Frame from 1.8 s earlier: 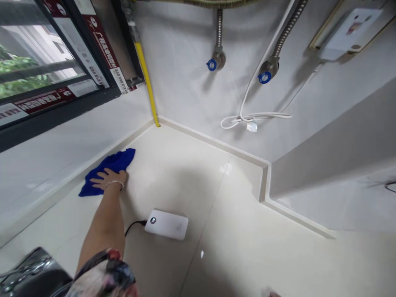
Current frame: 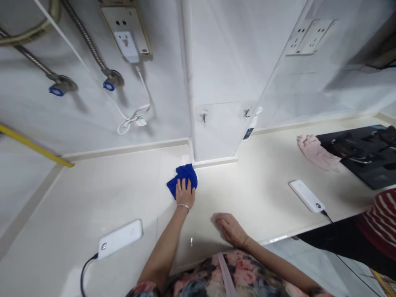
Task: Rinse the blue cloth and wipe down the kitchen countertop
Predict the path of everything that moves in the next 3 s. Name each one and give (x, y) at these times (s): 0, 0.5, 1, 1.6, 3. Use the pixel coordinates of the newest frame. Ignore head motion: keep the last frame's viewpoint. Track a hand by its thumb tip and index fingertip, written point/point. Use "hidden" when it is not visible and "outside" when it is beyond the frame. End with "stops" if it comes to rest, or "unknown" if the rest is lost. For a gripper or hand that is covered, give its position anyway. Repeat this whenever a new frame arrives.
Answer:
blue cloth: (183, 181) (189, 195) (174, 176) (172, 156) (189, 190)
left hand: (193, 189)/(189, 180) (204, 200)/(202, 186) (185, 173)/(184, 166) (183, 154)/(182, 149) (200, 193)/(201, 184)
right hand: (223, 226)/(215, 224) (226, 229)/(217, 226) (256, 225)/(249, 216) stops

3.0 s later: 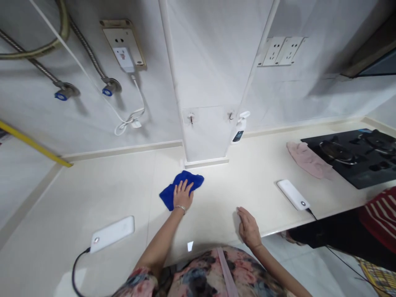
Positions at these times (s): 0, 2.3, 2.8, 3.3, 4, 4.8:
blue cloth: (181, 189) (104, 173) (133, 164) (169, 156) (172, 180) (223, 186)
left hand: (191, 192)/(192, 183) (117, 163)/(105, 165) (147, 158)/(139, 156) (180, 155)/(179, 150) (185, 182)/(185, 175) (229, 197)/(233, 189)

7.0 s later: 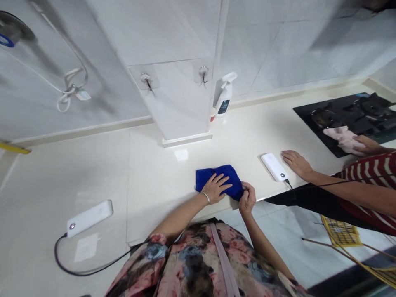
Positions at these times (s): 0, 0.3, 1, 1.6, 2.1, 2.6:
blue cloth: (220, 181) (221, 162) (154, 171) (196, 198) (194, 193) (150, 174)
left hand: (226, 194)/(232, 184) (226, 170)/(230, 162) (166, 170)/(163, 162) (206, 212)/(208, 198) (200, 205)/(204, 193) (160, 173)/(157, 164)

